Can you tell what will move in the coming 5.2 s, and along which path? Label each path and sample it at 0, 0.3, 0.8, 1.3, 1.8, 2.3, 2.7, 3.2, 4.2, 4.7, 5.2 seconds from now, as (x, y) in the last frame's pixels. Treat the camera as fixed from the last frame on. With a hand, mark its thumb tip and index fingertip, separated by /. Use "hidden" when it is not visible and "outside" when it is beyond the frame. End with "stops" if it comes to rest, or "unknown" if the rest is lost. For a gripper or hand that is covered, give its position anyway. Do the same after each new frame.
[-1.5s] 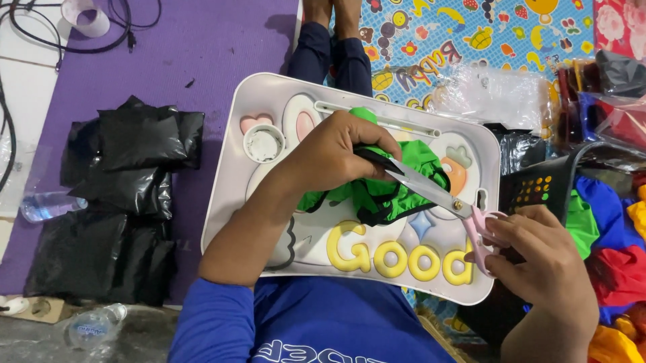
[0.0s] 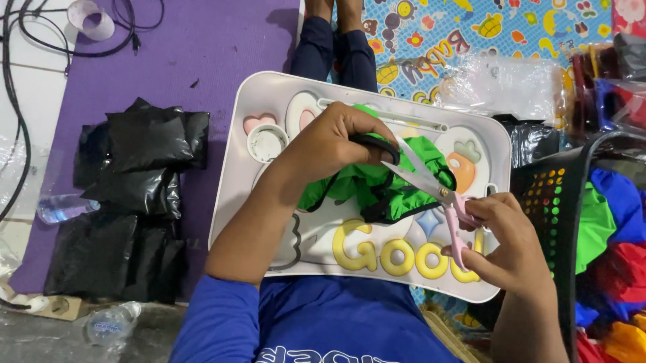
pink-handled scissors: (445, 194) (440, 187) (441, 184) (464, 180) (458, 180) (450, 180) (445, 178) (443, 175) (452, 167) (454, 167) (483, 170)
green fabric piece with black trim: (382, 179) (381, 179) (382, 177) (383, 174) (385, 166) (383, 157) (382, 154) (387, 157) stops
left hand: (369, 160)/(399, 147) (366, 165)/(395, 150) (381, 167)/(393, 155) (384, 149)/(396, 137) (380, 128)/(383, 110) (371, 112)/(359, 90) (373, 105)/(368, 87) (381, 113)/(375, 89) (380, 132)/(381, 96) (381, 132)/(381, 86) (386, 131)/(385, 84)
right hand: (451, 253)/(462, 210) (457, 248)/(464, 205) (467, 234)/(467, 207) (452, 250)/(466, 205) (440, 243)/(456, 205) (431, 244)/(448, 207) (428, 242)/(446, 205) (448, 229)/(460, 200) (461, 203)/(478, 188) (457, 202)/(478, 188) (459, 217)/(493, 193)

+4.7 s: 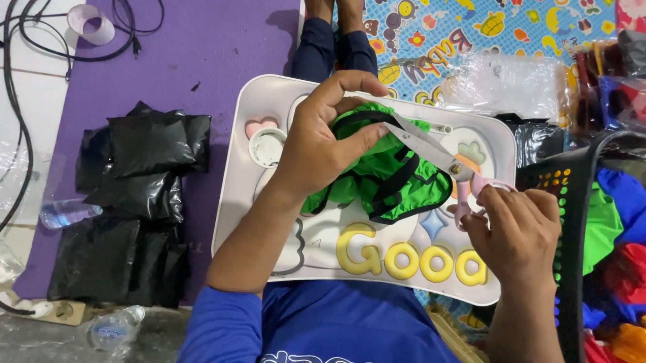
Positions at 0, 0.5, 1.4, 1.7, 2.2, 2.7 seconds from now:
pink-handled scissors: (457, 169) (487, 172) (435, 170) (453, 169) (428, 147) (417, 155)
green fabric piece with black trim: (384, 168) (386, 167) (390, 161) (392, 155) (399, 145) (397, 158)
left hand: (381, 137)/(381, 91) (386, 136)/(384, 89) (376, 109)/(382, 97) (363, 110)/(367, 96) (386, 127)/(373, 115) (392, 125)/(393, 93)
right hand: (460, 205)/(482, 191) (463, 220)/(498, 195) (419, 231)/(439, 197) (433, 226)/(448, 200) (425, 212)/(420, 188) (418, 219)/(415, 192)

